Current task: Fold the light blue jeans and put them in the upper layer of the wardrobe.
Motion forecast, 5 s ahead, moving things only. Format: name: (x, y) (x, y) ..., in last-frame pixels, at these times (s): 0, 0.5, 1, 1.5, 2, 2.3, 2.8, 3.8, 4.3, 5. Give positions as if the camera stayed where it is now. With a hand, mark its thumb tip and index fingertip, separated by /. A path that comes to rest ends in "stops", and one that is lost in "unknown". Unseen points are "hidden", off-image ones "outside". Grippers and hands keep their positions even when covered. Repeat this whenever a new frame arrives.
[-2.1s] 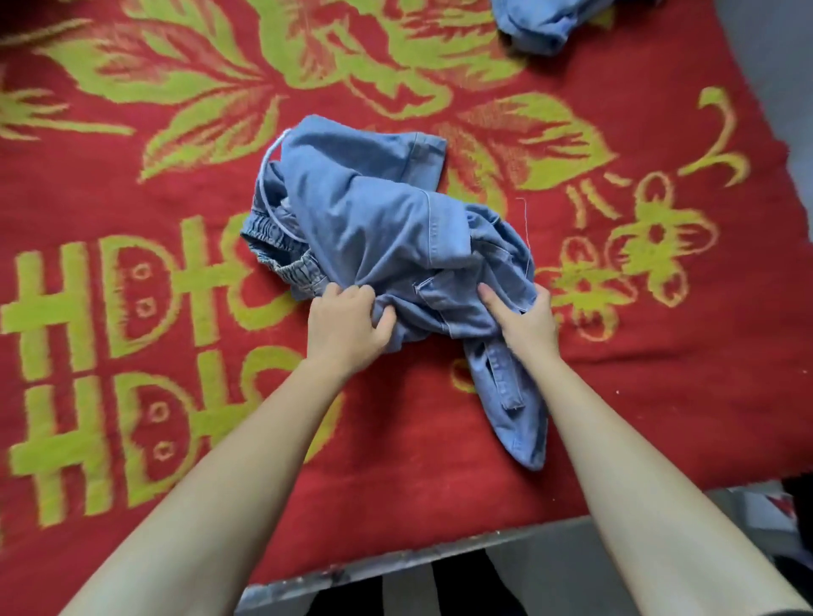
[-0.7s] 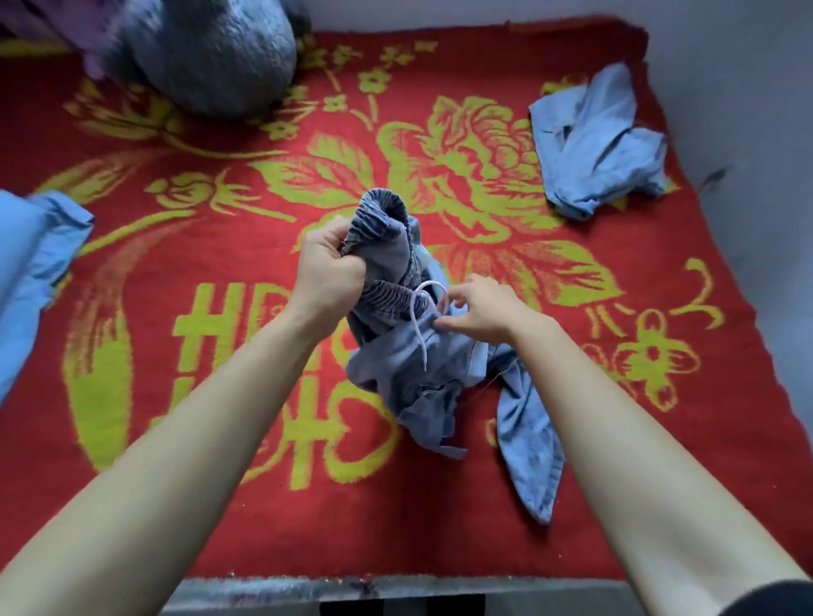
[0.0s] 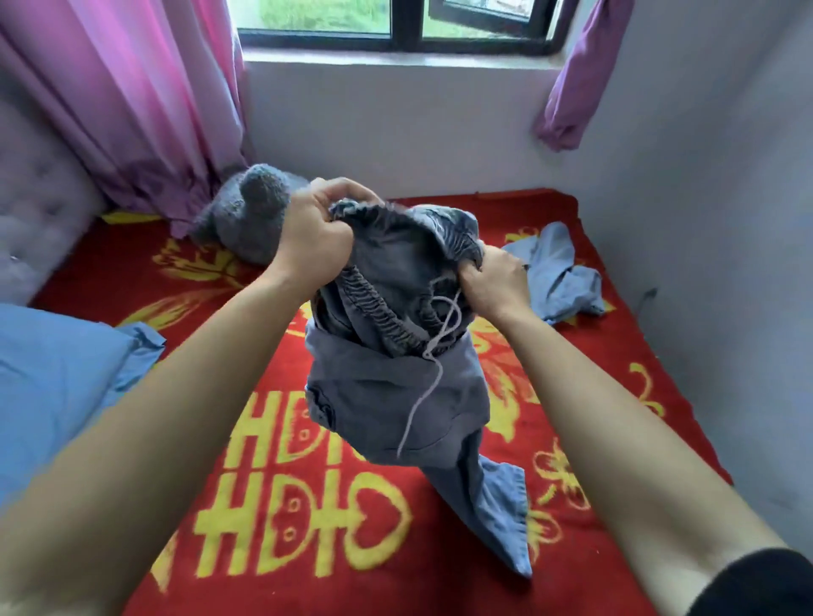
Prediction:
light blue cargo jeans: (400, 368) (422, 301) (430, 325) (435, 453) (458, 423) (460, 432) (461, 336) (480, 239) (444, 229) (394, 162)
left hand: (335, 237)/(373, 210) (267, 134)/(262, 111) (283, 102)/(266, 107) (398, 343)/(392, 333) (332, 385)/(341, 357) (326, 364)/(341, 362) (273, 61)/(249, 31) outside outside (165, 19)/outside
right hand: (464, 257)/(468, 263) (504, 179)/(557, 131) (626, 79)/(611, 50) (510, 410)/(526, 380) (574, 310)/(552, 296) (637, 343)/(621, 332) (794, 98)/(766, 34) outside outside (685, 28)/outside

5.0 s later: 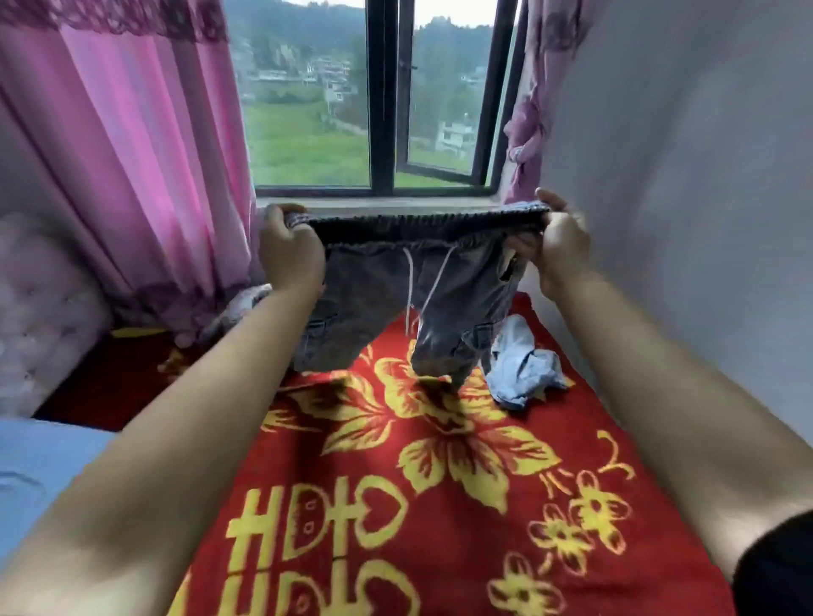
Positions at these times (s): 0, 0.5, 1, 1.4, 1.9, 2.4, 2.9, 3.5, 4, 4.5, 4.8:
light blue cargo jeans: (400, 292) (388, 580) (409, 613) outside outside outside outside (348, 611) (335, 614) (333, 580) (345, 561)
left hand: (294, 239)/(305, 213) outside outside outside outside outside outside outside outside outside/(284, 615) (337, 549)/(321, 523)
right hand: (547, 231)/(536, 200) outside/(484, 595) outside outside outside outside outside (368, 607)/(355, 589) outside (351, 544)/(357, 530) (374, 504)/(377, 500)

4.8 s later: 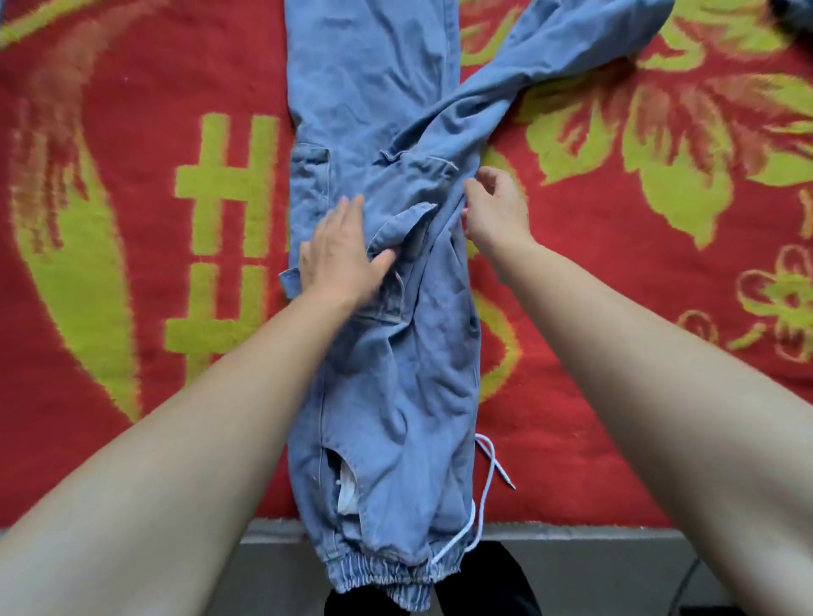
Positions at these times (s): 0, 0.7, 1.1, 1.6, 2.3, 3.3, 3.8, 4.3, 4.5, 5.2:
light blue cargo jeans: (400, 267) (404, 230) (385, 202) (384, 207) (387, 206) (384, 267) (376, 422) (406, 574) (414, 613) (385, 375)
left hand: (389, 250)/(358, 199) (380, 238)/(368, 192) (317, 204)/(315, 176) (303, 122)/(291, 143) (308, 109)/(292, 136) (363, 475)/(325, 485) outside outside outside (325, 467)/(341, 398)
right hand: (469, 183)/(471, 174) outside outside (382, 79)/(401, 42) (455, 59)/(481, 72) (451, 470)/(478, 485) outside outside outside (438, 450)/(441, 399)

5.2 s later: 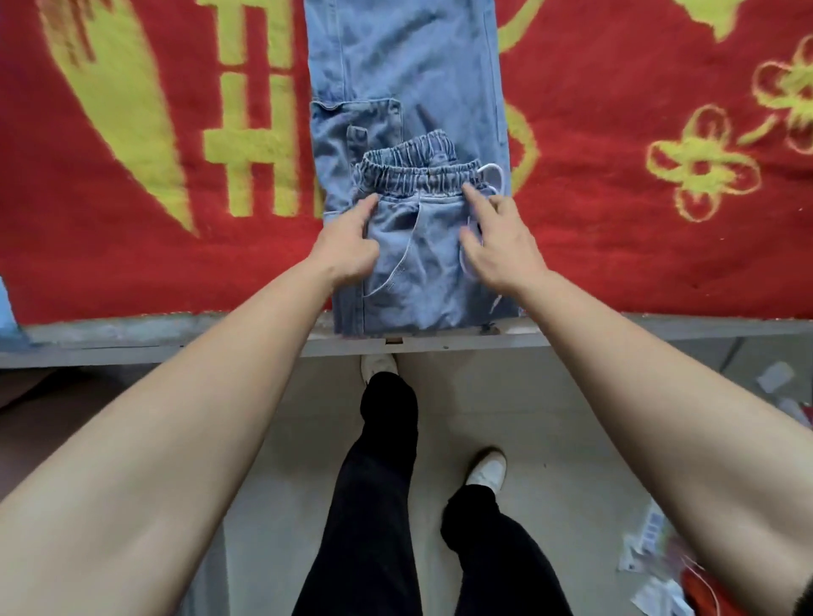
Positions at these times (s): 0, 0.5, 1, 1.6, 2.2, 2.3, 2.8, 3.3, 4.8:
light blue cargo jeans: (413, 159) (412, 155) (421, 172) (454, 269) (425, 165) (417, 153) (414, 164) (414, 175) (447, 172)
left hand: (363, 245)/(372, 192) (381, 256)/(376, 203) (376, 321)/(400, 276) (404, 421)/(416, 413) (333, 158)/(323, 136) (335, 147)/(322, 126) (339, 161)/(322, 135) (395, 220)/(377, 187) (420, 273)/(397, 222)
right hand: (464, 229)/(465, 188) (454, 269)/(463, 212) (496, 301)/(475, 265) (544, 391)/(543, 383) (509, 136)/(522, 93) (501, 119)/(513, 81) (471, 151)/(475, 122) (447, 228)/(452, 192) (517, 221)/(493, 214)

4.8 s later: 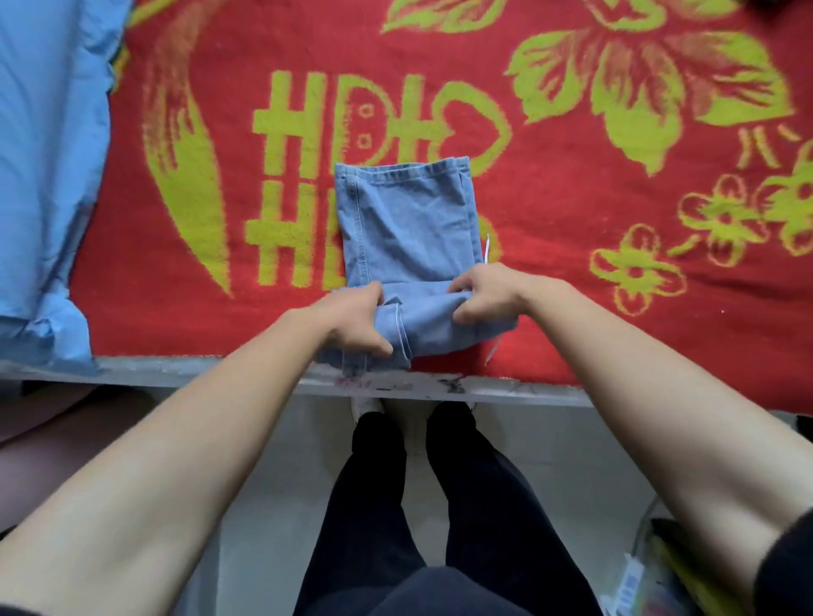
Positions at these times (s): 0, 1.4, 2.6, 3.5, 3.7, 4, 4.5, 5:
light blue cargo jeans: (413, 279) (407, 212) hidden hidden hidden hidden hidden hidden
left hand: (386, 351)/(376, 310) (366, 270)/(384, 223) unknown
right hand: (460, 320)/(448, 309) (445, 247)/(433, 216) unknown

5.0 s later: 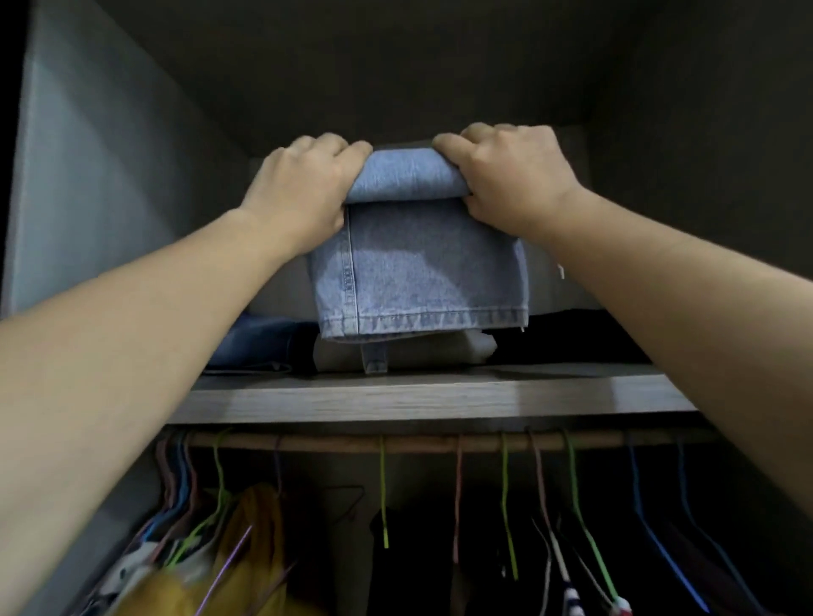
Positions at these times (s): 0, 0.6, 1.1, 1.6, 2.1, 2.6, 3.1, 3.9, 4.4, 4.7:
light blue cargo jeans: (417, 239) (254, 246) (245, 295) (242, 299) (234, 305) (219, 312) (222, 311) (179, 325) hidden hidden
left hand: (330, 194)/(358, 140) (235, 226)/(246, 180) (224, 299)/(242, 296) (232, 304)/(245, 300) (225, 323)/(248, 303) (207, 319)/(224, 304) (196, 326)/(221, 317) (346, 283)/(343, 256) unknown
right hand: (463, 180)/(443, 138) (328, 201)/(310, 177) (314, 297)/(314, 282) (308, 306)/(307, 285) (325, 328)/(314, 298) (303, 327)/(302, 311) (312, 312)/(312, 298) (520, 267)/(533, 233) unknown

